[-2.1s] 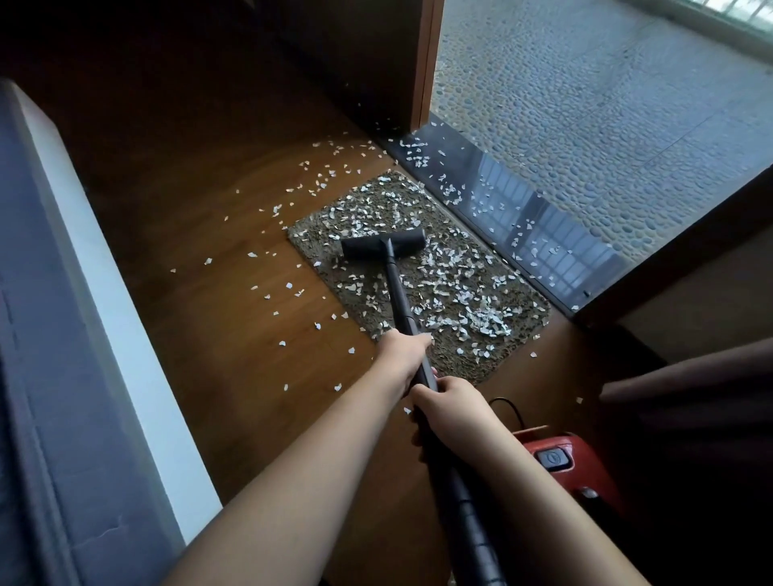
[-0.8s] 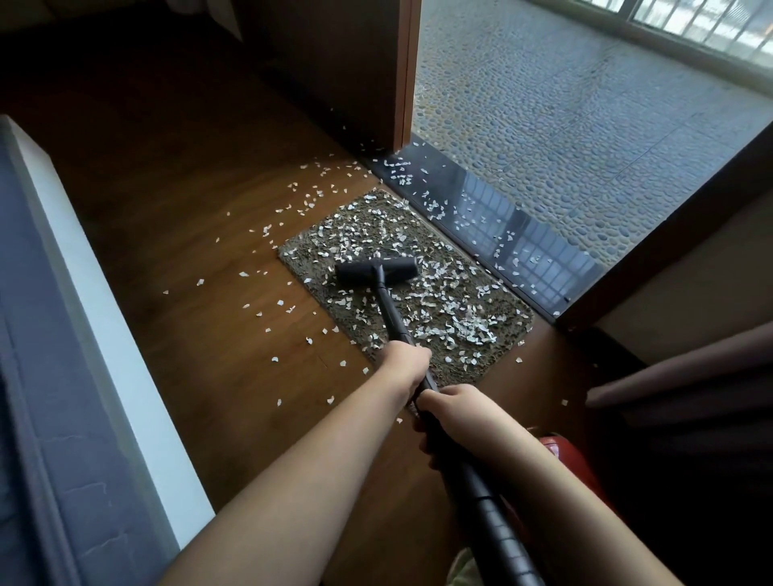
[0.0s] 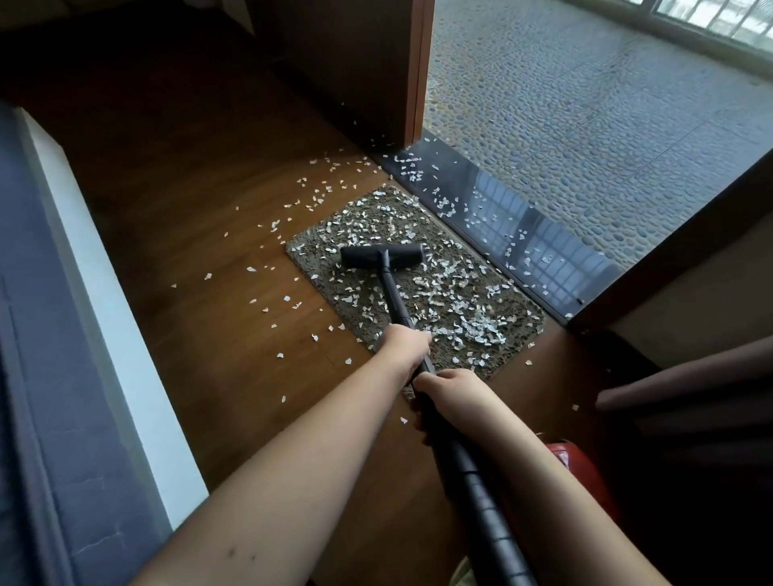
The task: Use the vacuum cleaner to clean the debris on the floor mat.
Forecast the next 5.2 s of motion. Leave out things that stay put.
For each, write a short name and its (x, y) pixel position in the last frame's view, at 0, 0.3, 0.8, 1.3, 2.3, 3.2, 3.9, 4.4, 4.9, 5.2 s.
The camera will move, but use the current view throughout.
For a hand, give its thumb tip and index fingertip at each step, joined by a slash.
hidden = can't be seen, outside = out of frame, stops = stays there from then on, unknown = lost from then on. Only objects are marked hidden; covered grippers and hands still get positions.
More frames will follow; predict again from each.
black vacuum wand with floor nozzle: (399, 313) (396, 298) (392, 294) (400, 323) (361, 307) (351, 271) (364, 302) (380, 331) (374, 334) (371, 315)
left hand: (432, 341)/(416, 344) (425, 326)/(407, 331) (419, 320)/(402, 326) (432, 351)/(416, 354) (393, 328)/(379, 336) (375, 292)/(361, 296) (399, 325)/(387, 330) (415, 353)/(405, 360) (406, 356)/(397, 359) (408, 340)/(393, 347)
right hand: (415, 384)/(414, 394) (408, 368)/(408, 375) (394, 358)/(394, 366) (413, 399)/(418, 411) (369, 374)/(372, 384) (351, 328)/(348, 331) (383, 369)/(378, 375) (401, 409)/(400, 420) (390, 409)/(395, 421) (386, 384)/(388, 395)

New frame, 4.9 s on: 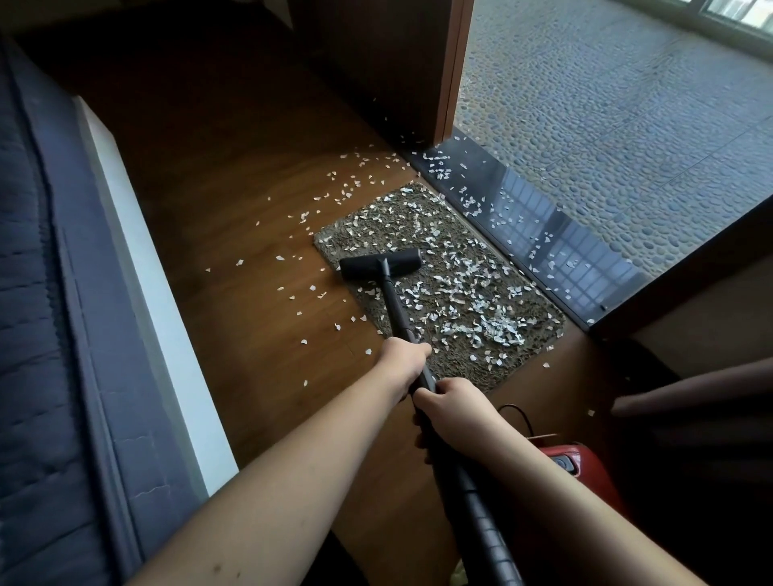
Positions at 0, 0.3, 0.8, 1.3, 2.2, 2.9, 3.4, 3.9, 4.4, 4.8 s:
black vacuum wand with floor nozzle: (400, 325) (398, 307) (411, 280) (425, 278) (467, 309) (453, 380) (449, 405) (470, 398) (471, 365) (464, 354)
left hand: (428, 348)/(419, 351) (431, 333)/(416, 339) (438, 305)/(420, 309) (447, 303)/(425, 306) (487, 332)/(466, 336) (482, 408)/(463, 406) (483, 434)/(465, 434) (503, 430)/(480, 428) (500, 397)/(482, 398) (491, 381)/(474, 384)
right hand: (414, 395)/(418, 407) (410, 372)/(412, 382) (422, 340)/(421, 347) (432, 335)/(431, 341) (478, 375)/(479, 386) (458, 467)/(457, 477) (466, 516)/(465, 533) (489, 505)/(483, 514) (487, 454)/(482, 463) (480, 439)/(476, 444)

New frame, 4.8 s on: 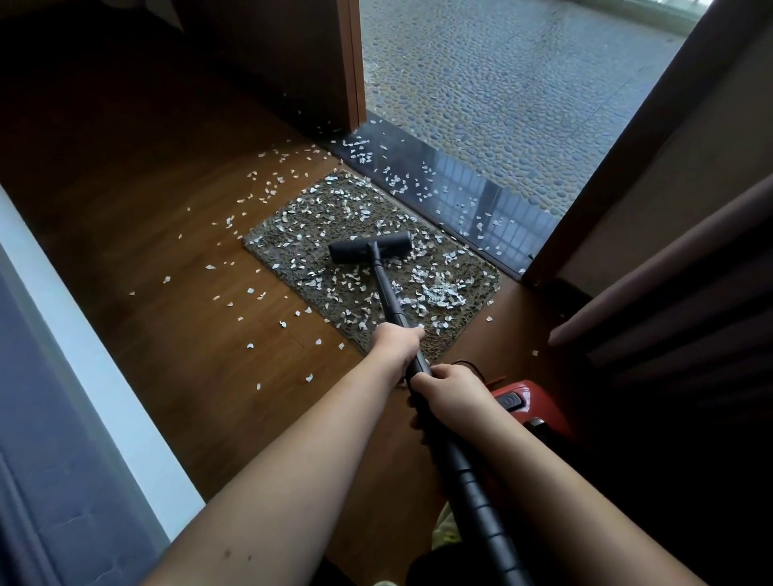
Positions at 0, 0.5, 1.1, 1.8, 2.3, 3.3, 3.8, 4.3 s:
black vacuum wand with floor nozzle: (393, 311) (420, 331) (460, 370) (469, 390) (435, 350) (410, 319) (440, 361) (457, 358)
left hand: (426, 334)/(412, 341) (454, 357)/(439, 363) (507, 401)/(487, 405) (503, 418)/(485, 420) (477, 376)/(459, 382) (434, 339)/(421, 341) (482, 391)/(462, 390) (497, 388)/(480, 390)
right hand: (414, 383)/(411, 389) (444, 411)/(441, 418) (495, 477)/(489, 486) (504, 497)/(504, 511) (467, 435)/(463, 445) (427, 386)/(430, 397) (476, 458)/(474, 465) (492, 454)/(489, 463)

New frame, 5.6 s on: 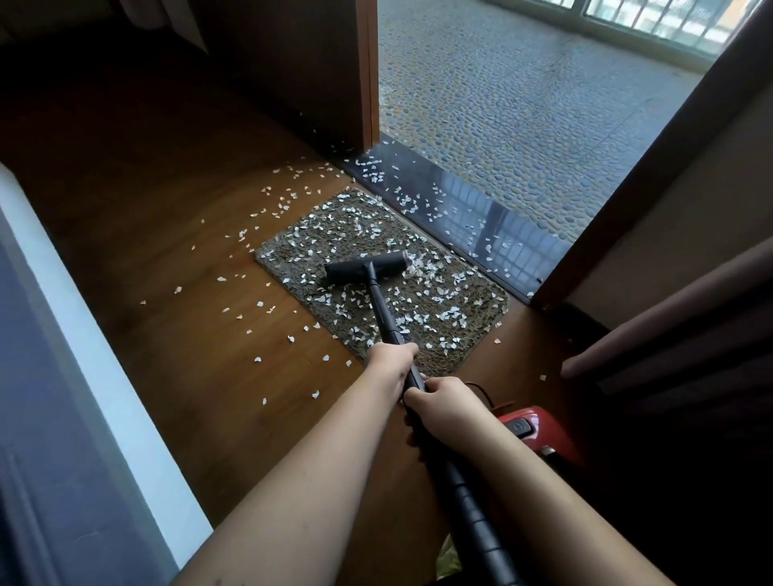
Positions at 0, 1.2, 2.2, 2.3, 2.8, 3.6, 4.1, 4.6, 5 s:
black vacuum wand with floor nozzle: (389, 330) (370, 303) (394, 403) (394, 420) (396, 502) (391, 435) (391, 413) (397, 403) (398, 401)
left hand: (414, 353)/(406, 354) (401, 326)/(389, 330) (436, 427)/(420, 434) (438, 445)/(420, 452) (451, 531)/(431, 526) (433, 468)/(422, 465) (424, 447)/(415, 443) (421, 434)/(412, 429) (421, 429)/(411, 426)
right hand: (406, 393)/(407, 403) (381, 358)/(384, 368) (425, 513)/(423, 535) (427, 545)/(424, 571) outside (424, 563)/outside (406, 521)/(402, 520) (404, 510)/(401, 505) (405, 506)/(402, 506)

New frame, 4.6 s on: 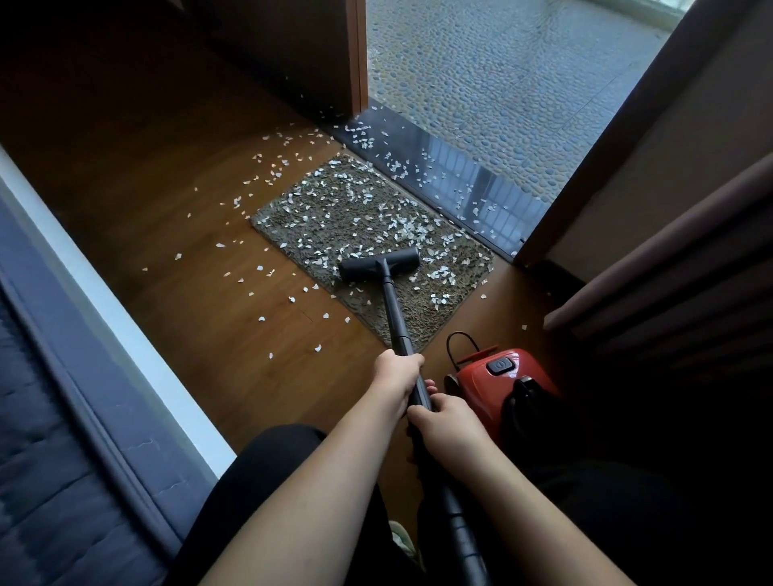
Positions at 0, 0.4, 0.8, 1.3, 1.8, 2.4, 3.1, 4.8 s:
black vacuum wand with floor nozzle: (400, 336) (401, 334) (415, 355) (443, 396) (465, 407) (444, 367) (466, 402) (460, 350)
left hand: (421, 364)/(412, 362) (420, 360)/(411, 359) (441, 385)/(430, 384) (472, 428)/(463, 430) (503, 443)/(492, 442) (475, 394)/(460, 392) (499, 440)/(486, 438) (488, 380)/(474, 379)
right hand: (410, 411)/(408, 409) (411, 409)/(408, 410) (444, 441)/(439, 450) (479, 505)/(480, 526) (498, 518)/(496, 537) (473, 456)/(471, 468) (497, 512)/(499, 532) (482, 427)/(488, 445)

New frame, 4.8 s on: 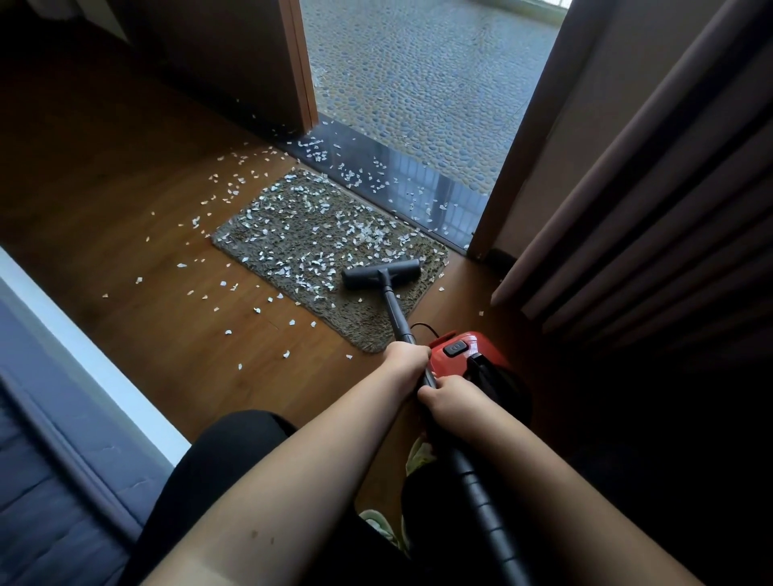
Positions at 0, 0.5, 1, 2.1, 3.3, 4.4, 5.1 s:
black vacuum wand with floor nozzle: (401, 330) (414, 353) (408, 328) (392, 360) (357, 317) (342, 251) (344, 230)
left hand: (433, 356)/(424, 359) (441, 375)/(426, 379) (436, 354)/(422, 358) (430, 387)/(414, 391) (383, 341)/(379, 342) (389, 269)/(366, 292) (388, 267)/(373, 284)
right hand: (420, 391)/(422, 404) (436, 425)/(437, 435) (430, 390)/(429, 395) (419, 434)/(418, 443) (371, 389)/(373, 390) (358, 273)/(376, 293) (368, 224)/(375, 220)

